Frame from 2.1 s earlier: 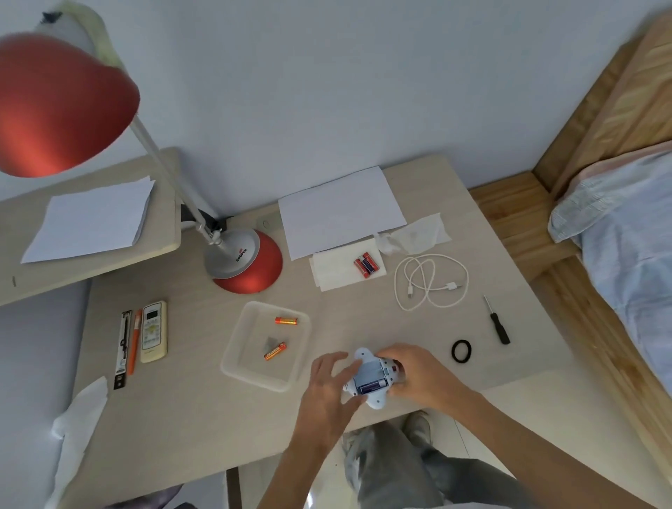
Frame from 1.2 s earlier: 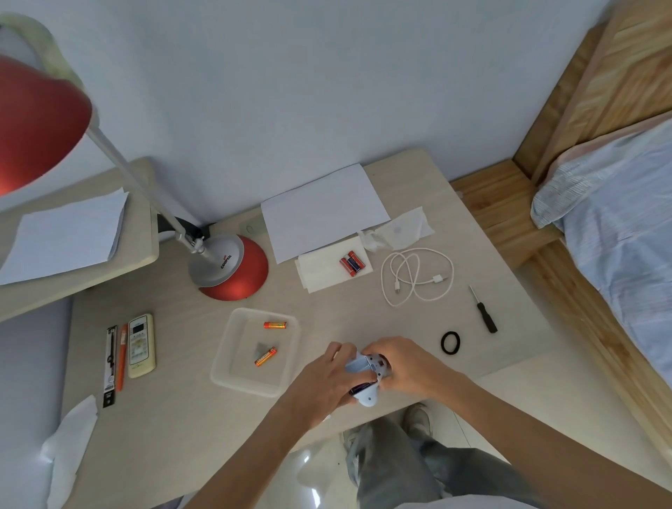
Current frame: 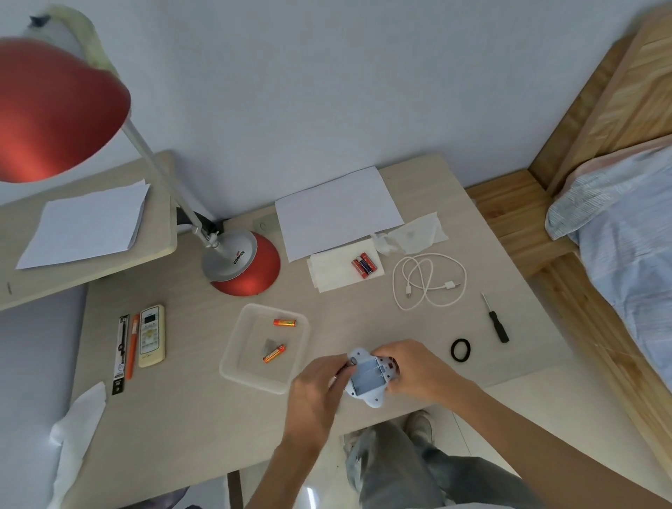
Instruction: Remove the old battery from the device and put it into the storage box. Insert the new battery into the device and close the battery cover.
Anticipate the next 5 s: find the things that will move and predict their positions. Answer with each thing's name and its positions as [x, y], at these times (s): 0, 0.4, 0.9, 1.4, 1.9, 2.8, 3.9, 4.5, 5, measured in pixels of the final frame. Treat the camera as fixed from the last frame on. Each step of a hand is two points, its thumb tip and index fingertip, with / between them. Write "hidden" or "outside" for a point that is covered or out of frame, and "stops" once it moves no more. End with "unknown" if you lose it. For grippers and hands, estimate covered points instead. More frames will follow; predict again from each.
pale blue bear-shaped device: [370, 378] [368, 376] [367, 377] [367, 378] [366, 380] [367, 341] [372, 341] [368, 341] [367, 339]
red battery: [359, 268] [359, 268] [359, 268] [359, 268] [360, 268] [343, 320] hidden [368, 326] [367, 325]
left hand: [349, 370]/[348, 362] [281, 355]/[282, 348] [287, 359]/[288, 355] [335, 288]/[326, 275] [372, 279]/[352, 259] [338, 327]/[345, 317] [363, 335]/[369, 325] [374, 333]/[369, 323] [369, 331]/[353, 322]
right hand: [390, 383]/[382, 367] [387, 385]/[378, 366] [386, 387]/[377, 367] [385, 383]/[375, 362] [389, 379]/[374, 361] [388, 353]/[378, 334] [381, 350]/[376, 327] [381, 348]/[372, 327] [379, 349]/[377, 333]

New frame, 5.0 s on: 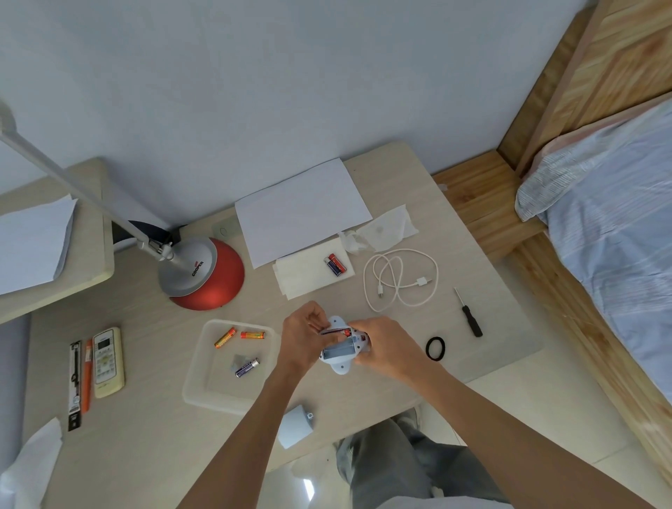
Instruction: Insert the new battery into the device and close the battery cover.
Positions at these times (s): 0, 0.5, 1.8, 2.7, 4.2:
dark navy battery: [333, 267] [333, 267] [311, 302] [329, 351] [338, 349]
left hand: [342, 336]/[325, 328] [333, 327]/[322, 306] [310, 317]/[316, 299] [322, 357]/[326, 348] [330, 311]/[326, 303]

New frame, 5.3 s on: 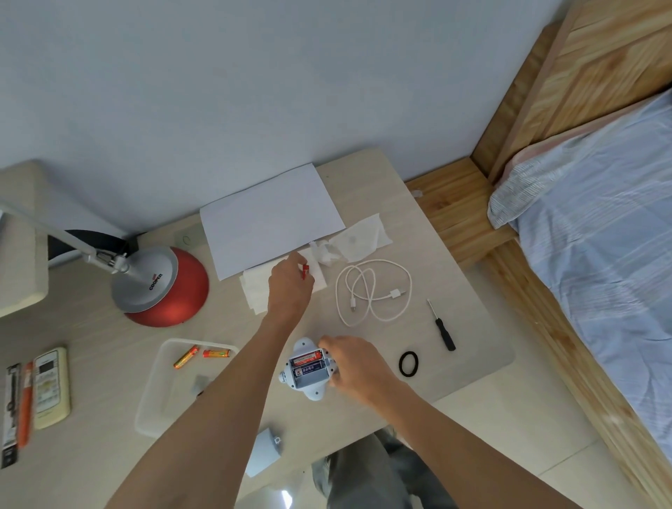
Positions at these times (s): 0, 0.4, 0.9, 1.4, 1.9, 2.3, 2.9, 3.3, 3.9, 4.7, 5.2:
pale blue battery cover: [264, 451] [264, 451] [264, 451] [264, 451] [264, 451] [264, 451] [264, 451] [264, 451] [264, 451] [266, 450] [273, 441]
red battery: [304, 271] [287, 307] [298, 367] [313, 372] [317, 373] [316, 375] [315, 379] hidden hidden [312, 376] [312, 376]
left hand: [307, 274]/[306, 266] [284, 313]/[291, 303] [302, 366]/[313, 356] [315, 372]/[322, 367] [326, 374]/[331, 370] [317, 375]/[322, 367] [314, 368]/[314, 353] [330, 375]/[308, 333] [326, 374]/[308, 339] [283, 467]/[256, 423] [288, 449]/[269, 415]

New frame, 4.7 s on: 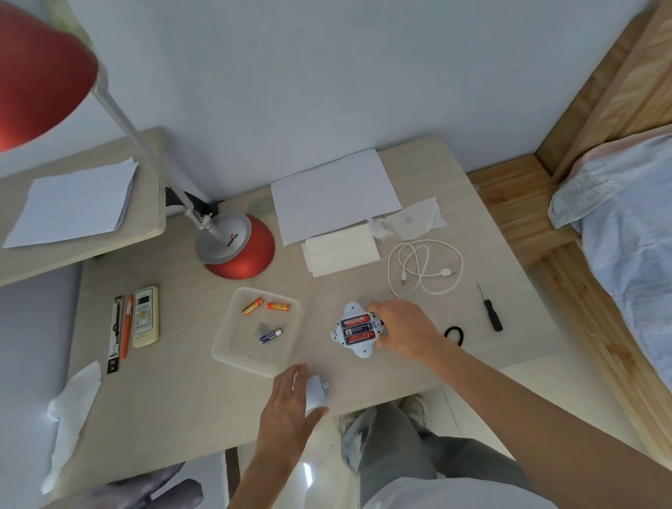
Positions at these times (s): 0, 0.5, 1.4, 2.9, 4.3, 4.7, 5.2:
pale blue battery cover: [314, 394] [322, 384] [365, 321] [351, 321] [348, 328] stops
left hand: [327, 413]/[306, 371] [334, 395]/[319, 365] [372, 337]/[364, 311] [363, 340]/[354, 310] [362, 348]/[350, 319] [364, 349]/[351, 319] [368, 349]/[354, 319]
right hand: [377, 336]/[371, 315] [377, 337]/[370, 314] [375, 334]/[376, 320] [357, 329]/[360, 326] [359, 332]/[375, 337] [358, 329]/[370, 336] [364, 331]/[363, 327]

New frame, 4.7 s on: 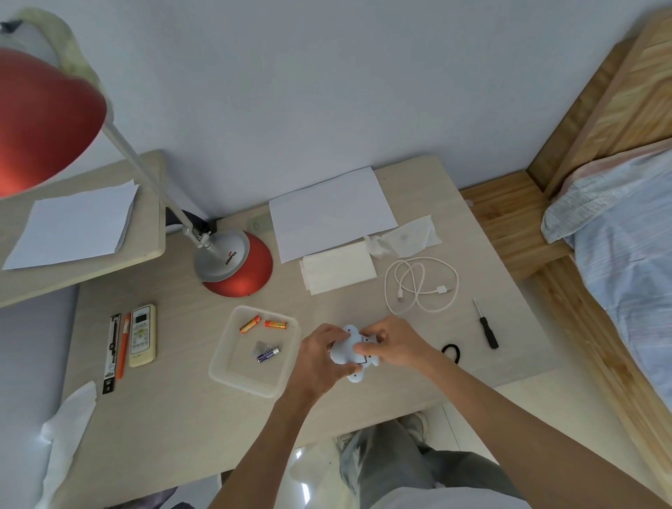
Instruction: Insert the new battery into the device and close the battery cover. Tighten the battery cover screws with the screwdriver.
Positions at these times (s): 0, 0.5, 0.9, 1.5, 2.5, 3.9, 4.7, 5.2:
pale blue battery cover: [344, 349] [346, 351] [348, 350] [348, 347] [357, 347] stops
small black-handled screwdriver: [486, 326] [486, 326] [486, 326] [478, 323] [394, 335] [385, 341] [388, 346] [393, 344]
left hand: [361, 367]/[349, 337] [365, 368]/[352, 337] [364, 368]/[352, 335] [366, 366]/[351, 333] [369, 365]/[354, 331] [372, 364]/[356, 328] stops
right hand: [356, 347]/[367, 354] [361, 349]/[360, 345] [409, 320]/[411, 315] [479, 325]/[489, 332] [396, 333]/[396, 340] [390, 343]/[392, 344] [400, 354]/[396, 352] [393, 340]/[404, 350]

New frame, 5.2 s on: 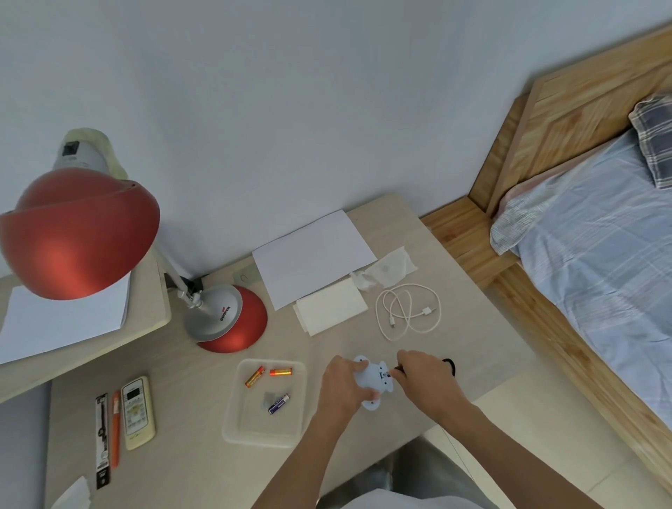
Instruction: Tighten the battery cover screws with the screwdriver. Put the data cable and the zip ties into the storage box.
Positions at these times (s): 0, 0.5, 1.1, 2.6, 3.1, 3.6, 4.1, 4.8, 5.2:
pale blue battery cover: [365, 378] [366, 378] [366, 378] [365, 379] [364, 380] [359, 384] [354, 386] stops
small black-handled screwdriver: [399, 368] [399, 367] [400, 370] [461, 337] [466, 337] stops
left hand: [383, 393]/[361, 361] [383, 393]/[365, 360] [382, 391]/[365, 359] [384, 394]/[368, 360] [382, 394]/[366, 362] [379, 400]/[363, 366] [360, 389]/[342, 363] [407, 343]/[411, 290] [409, 351]/[425, 303]
right hand: [396, 364]/[409, 372] [391, 360]/[410, 369] [393, 366]/[407, 367] [465, 341]/[462, 344] [462, 344]/[465, 341] [461, 348]/[467, 345] [464, 338]/[473, 335] [444, 374]/[455, 361] [439, 369]/[444, 361]

